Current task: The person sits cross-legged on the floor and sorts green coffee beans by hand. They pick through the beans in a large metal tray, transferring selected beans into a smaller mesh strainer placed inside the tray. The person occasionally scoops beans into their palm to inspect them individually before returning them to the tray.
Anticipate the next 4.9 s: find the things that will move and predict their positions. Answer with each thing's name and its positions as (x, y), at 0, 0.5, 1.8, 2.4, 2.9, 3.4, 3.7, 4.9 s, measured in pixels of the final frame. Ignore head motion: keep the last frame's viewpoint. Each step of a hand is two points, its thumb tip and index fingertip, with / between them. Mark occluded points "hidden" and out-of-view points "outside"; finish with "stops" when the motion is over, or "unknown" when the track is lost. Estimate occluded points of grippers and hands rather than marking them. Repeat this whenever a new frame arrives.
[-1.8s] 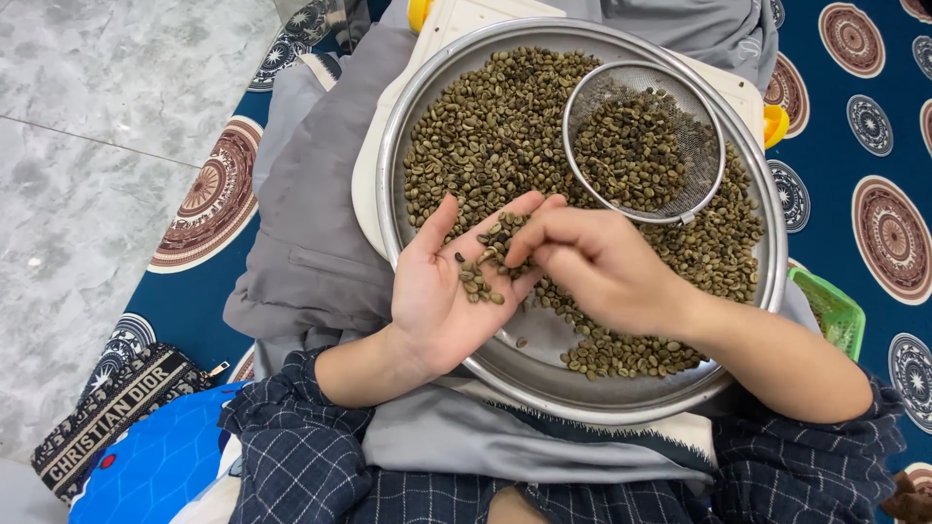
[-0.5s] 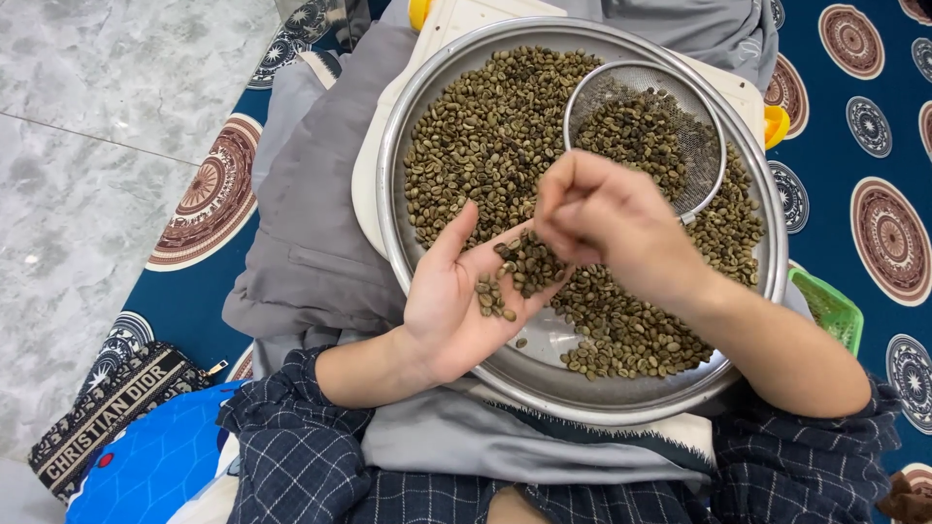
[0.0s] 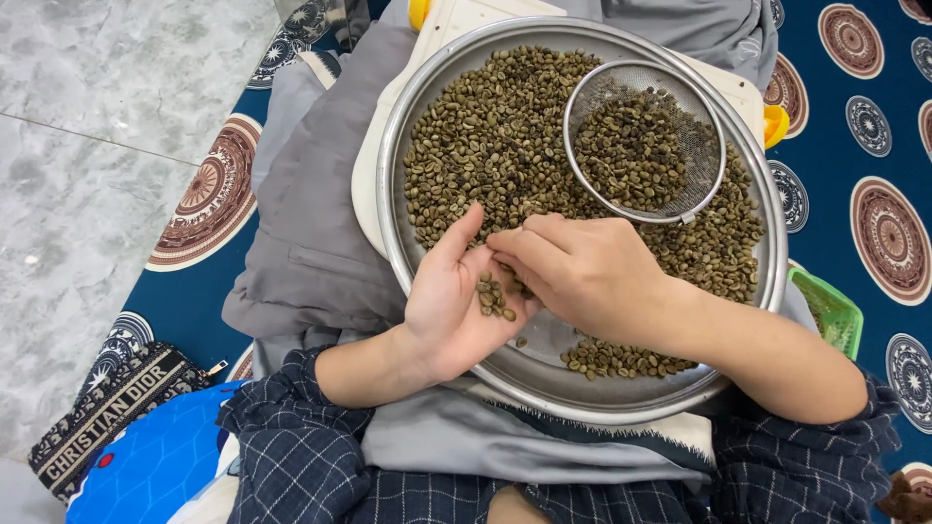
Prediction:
handful of green coffee beans: (499, 290) (498, 286) (517, 267) (493, 269) (481, 285) (511, 256) (498, 271) (493, 266)
left hand: (478, 208)/(529, 244) (467, 205)/(531, 236) (462, 203)/(546, 219) (440, 197)/(533, 198) (442, 202)/(516, 211) (446, 200)/(538, 198) (445, 205)/(538, 200) (439, 207)/(526, 206)
right hand: (516, 271)/(496, 240) (518, 253)/(506, 239) (555, 232)/(542, 231) (516, 248)/(514, 237) (497, 245)/(524, 239) (583, 192)/(571, 200) (536, 282)/(504, 257) (550, 247)/(529, 267)

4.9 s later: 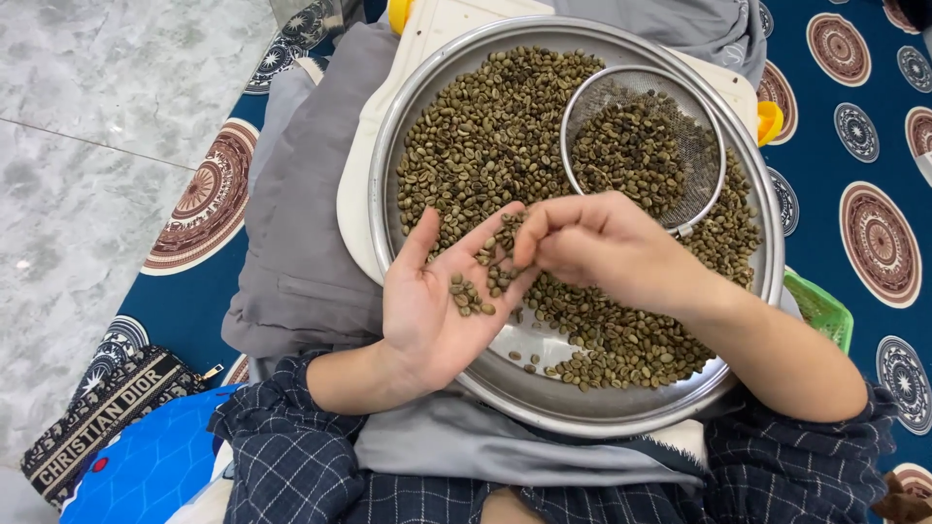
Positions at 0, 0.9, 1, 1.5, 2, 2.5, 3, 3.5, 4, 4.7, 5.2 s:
left hand: (432, 209)/(521, 208) (441, 222)/(522, 215) (442, 222)/(523, 210) (444, 225)/(526, 217) (438, 220)/(518, 208) (439, 210)/(512, 195) (437, 206)/(517, 189) (433, 205)/(516, 189) (440, 206)/(522, 193) (442, 214)/(515, 203) (444, 214)/(518, 199)
right hand: (545, 250)/(524, 270) (507, 287)/(506, 263) (507, 286)/(518, 283) (553, 229)/(550, 243) (511, 279)/(494, 254) (513, 273)/(507, 262) (529, 239)/(496, 202) (534, 239)/(503, 210) (567, 200)/(562, 227) (514, 260)/(497, 239) (527, 230)/(515, 236)

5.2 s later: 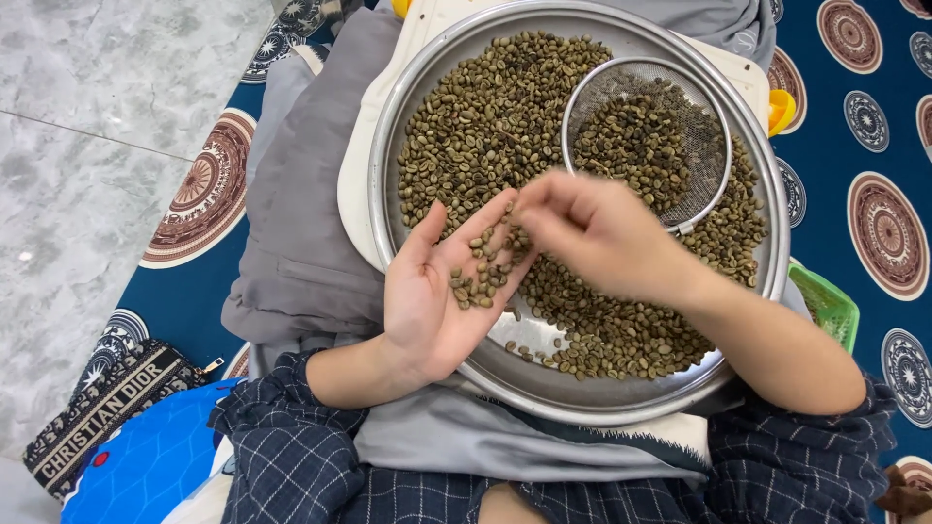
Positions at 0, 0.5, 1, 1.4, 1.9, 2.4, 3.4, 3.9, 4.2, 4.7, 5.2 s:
left hand: (442, 207)/(519, 191) (433, 211)/(524, 199) (435, 208)/(525, 198) (435, 206)/(521, 197) (448, 208)/(524, 199) (469, 215)/(540, 208) (442, 205)/(516, 188) stops
right hand: (528, 223)/(515, 229) (526, 228)/(509, 205) (579, 156)/(595, 196) (533, 236)/(505, 208) (535, 233)/(517, 216) (530, 238)/(521, 223) (533, 217)/(520, 204) (520, 252)/(496, 241) (517, 252)/(509, 236) (581, 195)/(550, 204) (526, 279)/(498, 244)

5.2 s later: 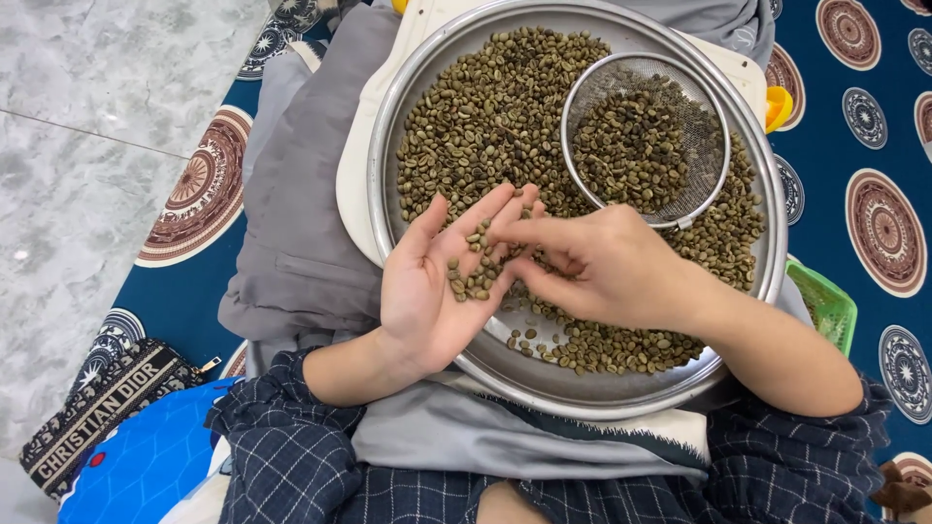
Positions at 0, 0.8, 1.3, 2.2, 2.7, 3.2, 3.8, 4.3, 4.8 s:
handful of green coffee beans: (479, 265) (477, 258) (484, 259) (460, 251) (472, 263) (474, 265) (479, 267) (469, 260) (474, 248)
left hand: (442, 202)/(512, 182) (430, 199)/(508, 180) (432, 198)/(514, 182) (392, 209)/(470, 156) (406, 203)/(496, 171) (407, 196)/(506, 171) (426, 201)/(514, 179) (434, 199)/(507, 175) (450, 201)/(508, 177)
right hand: (525, 275)/(496, 240) (513, 269)/(497, 237) (568, 207)/(555, 222) (500, 246)/(491, 223) (512, 255)/(508, 245) (534, 211)/(514, 212) (524, 234)/(516, 230) (507, 303)/(472, 287) (479, 286)/(471, 264)

